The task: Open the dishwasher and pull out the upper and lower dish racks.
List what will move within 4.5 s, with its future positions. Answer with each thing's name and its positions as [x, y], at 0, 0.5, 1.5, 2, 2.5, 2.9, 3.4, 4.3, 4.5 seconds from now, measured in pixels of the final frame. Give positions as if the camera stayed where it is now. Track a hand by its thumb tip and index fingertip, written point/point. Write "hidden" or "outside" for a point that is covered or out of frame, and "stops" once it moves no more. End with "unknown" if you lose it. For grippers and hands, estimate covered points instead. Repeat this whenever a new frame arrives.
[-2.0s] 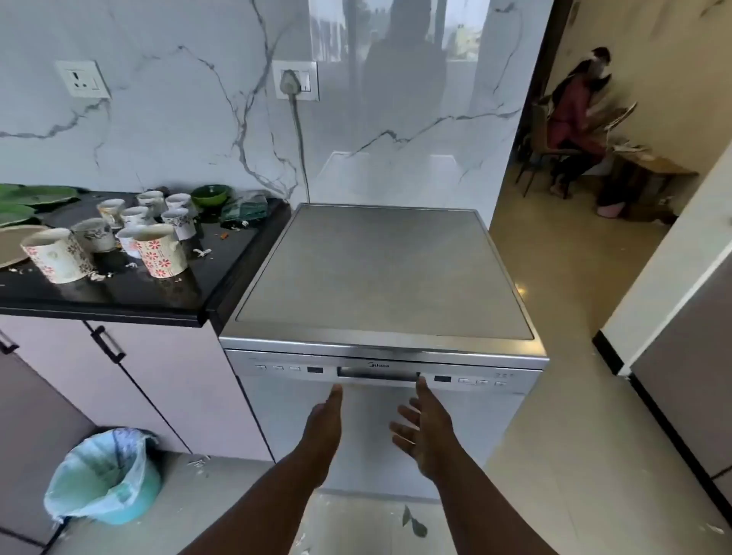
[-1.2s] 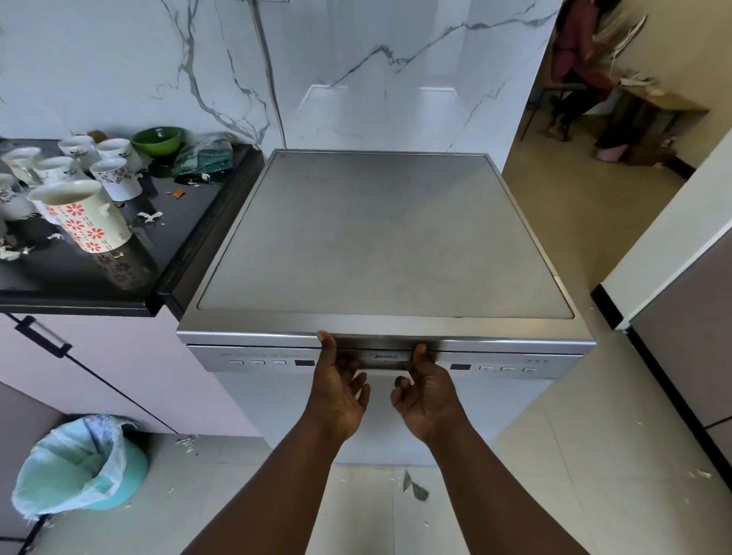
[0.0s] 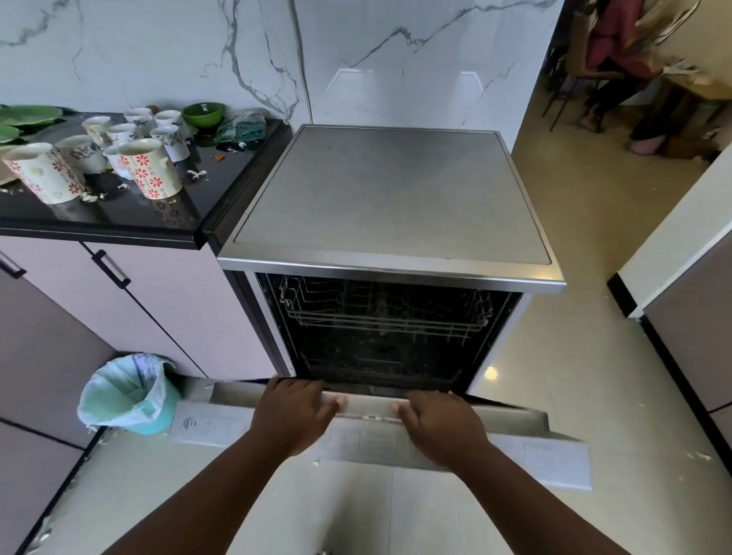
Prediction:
stainless steel dishwasher door: [380, 426] [371, 483] [370, 511] [373, 501] [375, 500] [376, 501] [370, 528] stops
lower wire dish rack: hidden [383, 356] [383, 356] [383, 356] [383, 356] [383, 356] [383, 356] [377, 354] [377, 391]
left hand: [342, 395]/[327, 383] outside outside outside outside outside [303, 472]/[299, 448] [328, 391]/[319, 396] [326, 436]/[312, 451]
right hand: [399, 400]/[407, 400] outside/[400, 540] outside outside outside outside [392, 477]/[402, 451] [411, 393]/[417, 402] [408, 442]/[413, 444]

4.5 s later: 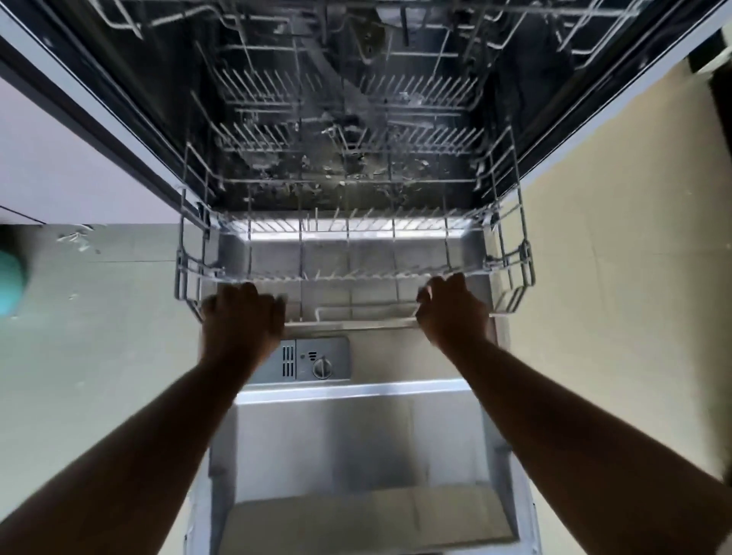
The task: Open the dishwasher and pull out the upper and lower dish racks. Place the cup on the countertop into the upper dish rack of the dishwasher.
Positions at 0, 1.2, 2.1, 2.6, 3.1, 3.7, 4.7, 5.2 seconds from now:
lower wire dish rack: [355, 212] [362, 345] [350, 361] stops
upper wire dish rack: [372, 17] [372, 17] outside [377, 70] [396, 321] [398, 345] [316, 298] [316, 298]
left hand: [274, 301]/[254, 328] [296, 510]/[267, 444] outside/[187, 11] [188, 296]/[171, 235] outside outside unknown
right hand: [424, 289]/[430, 290] [434, 479]/[438, 465] outside/[506, 56] [484, 293]/[470, 308] outside outside unknown

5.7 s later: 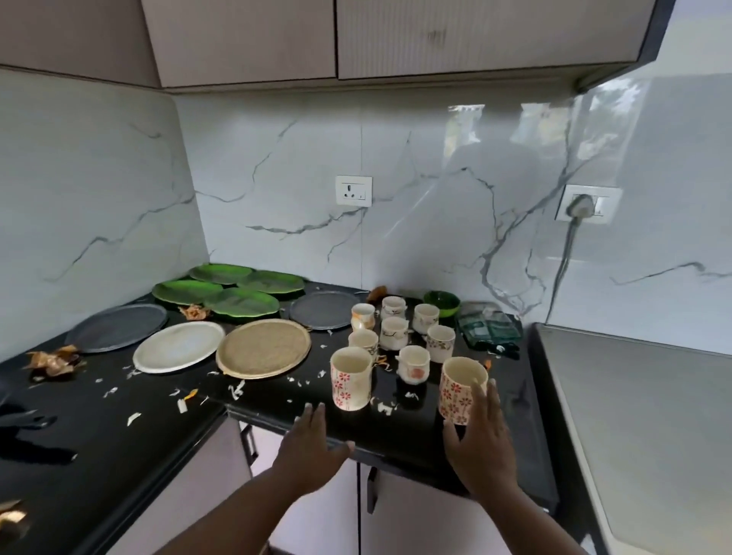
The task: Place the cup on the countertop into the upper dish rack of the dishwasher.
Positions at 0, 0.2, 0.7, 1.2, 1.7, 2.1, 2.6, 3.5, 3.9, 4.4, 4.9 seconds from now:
red-flowered mug with broken handle: [351, 379] [351, 379] [355, 369] [448, 373] outside outside outside outside outside stops
red-flowered mug: [461, 390] [461, 390] [463, 388] [550, 428] outside outside outside outside outside stops
left hand: [353, 436]/[320, 397] [359, 396]/[328, 372] [371, 393]/[358, 354] [447, 391]/[461, 357] outside outside outside outside outside [475, 416]/[468, 377] [368, 356]/[342, 320]
right hand: [444, 420]/[477, 379] [447, 404]/[504, 375] [439, 394]/[483, 373] [535, 411]/[546, 420] outside outside outside outside outside [493, 433]/[526, 396] [395, 359]/[428, 347]

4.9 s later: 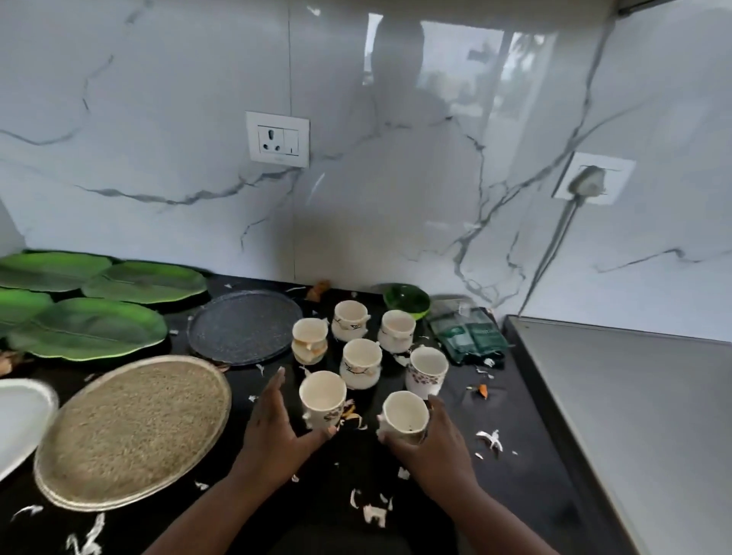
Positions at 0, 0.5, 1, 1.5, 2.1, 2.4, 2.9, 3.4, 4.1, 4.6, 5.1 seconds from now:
small white cup with dark motif: [323, 399] [417, 396] outside outside outside outside hidden hidden hidden hidden hidden
small white cup with pink flower: [404, 417] [528, 441] outside outside outside outside hidden hidden hidden hidden hidden
small cup with orange pattern: [310, 340] [310, 340] [310, 340] [310, 340] [310, 340] [310, 340] [310, 340] [310, 340] [310, 340] [313, 335] [315, 325]
left hand: [333, 428]/[280, 365] [454, 426]/[413, 375] outside outside outside outside outside outside [343, 389]/[311, 345] [331, 351]/[299, 314] [339, 343]/[304, 295]
right hand: [379, 432]/[419, 394] [505, 470]/[527, 425] outside outside outside outside outside outside [377, 441]/[401, 392] [362, 414]/[382, 373] [409, 371]/[441, 352]

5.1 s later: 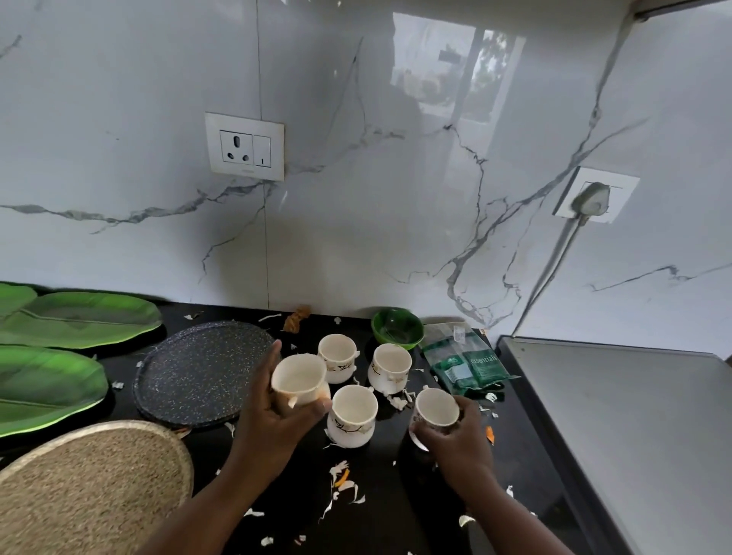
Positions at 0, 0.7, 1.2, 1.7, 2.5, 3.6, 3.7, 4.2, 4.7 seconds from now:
small cup with orange pattern: [300, 383] outside outside outside outside outside stops
small white cup with floral rim: [435, 417] outside outside outside outside hidden hidden hidden hidden
left hand: [330, 405]/[285, 344] outside outside outside outside outside outside outside/[405, 470] [366, 444]/[316, 381]
right hand: [410, 425]/[446, 399] outside outside outside outside outside outside outside/[506, 482] [401, 431]/[428, 385]

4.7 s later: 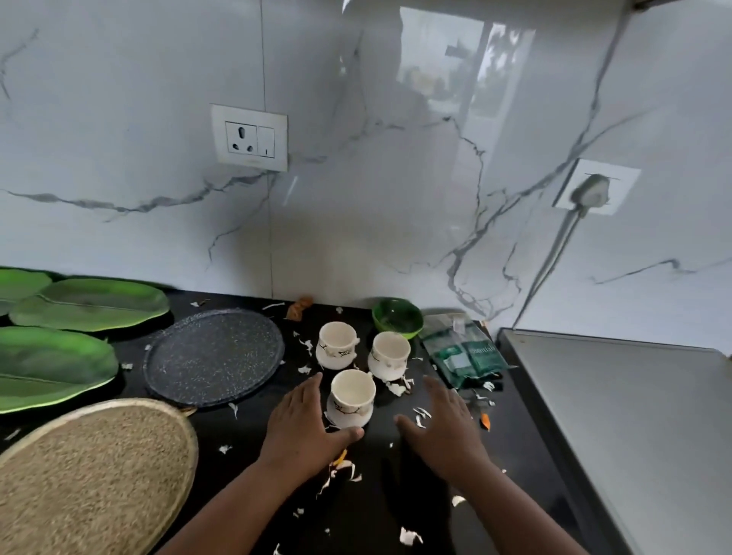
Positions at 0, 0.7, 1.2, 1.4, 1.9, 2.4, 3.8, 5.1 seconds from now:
small white cup with bird motif: [351, 398] [348, 391] [453, 427] [577, 506] outside outside outside outside
small white cup with bird motif: [389, 356] [394, 350] [584, 427] outside outside outside outside outside
left hand: [362, 424]/[315, 364] [379, 411]/[349, 373] [452, 412]/[478, 431] [579, 477]/[607, 522] outside outside outside outside
right hand: [396, 412]/[424, 370] [377, 353]/[407, 336] [626, 434]/[552, 396] outside/[723, 509] outside outside outside outside

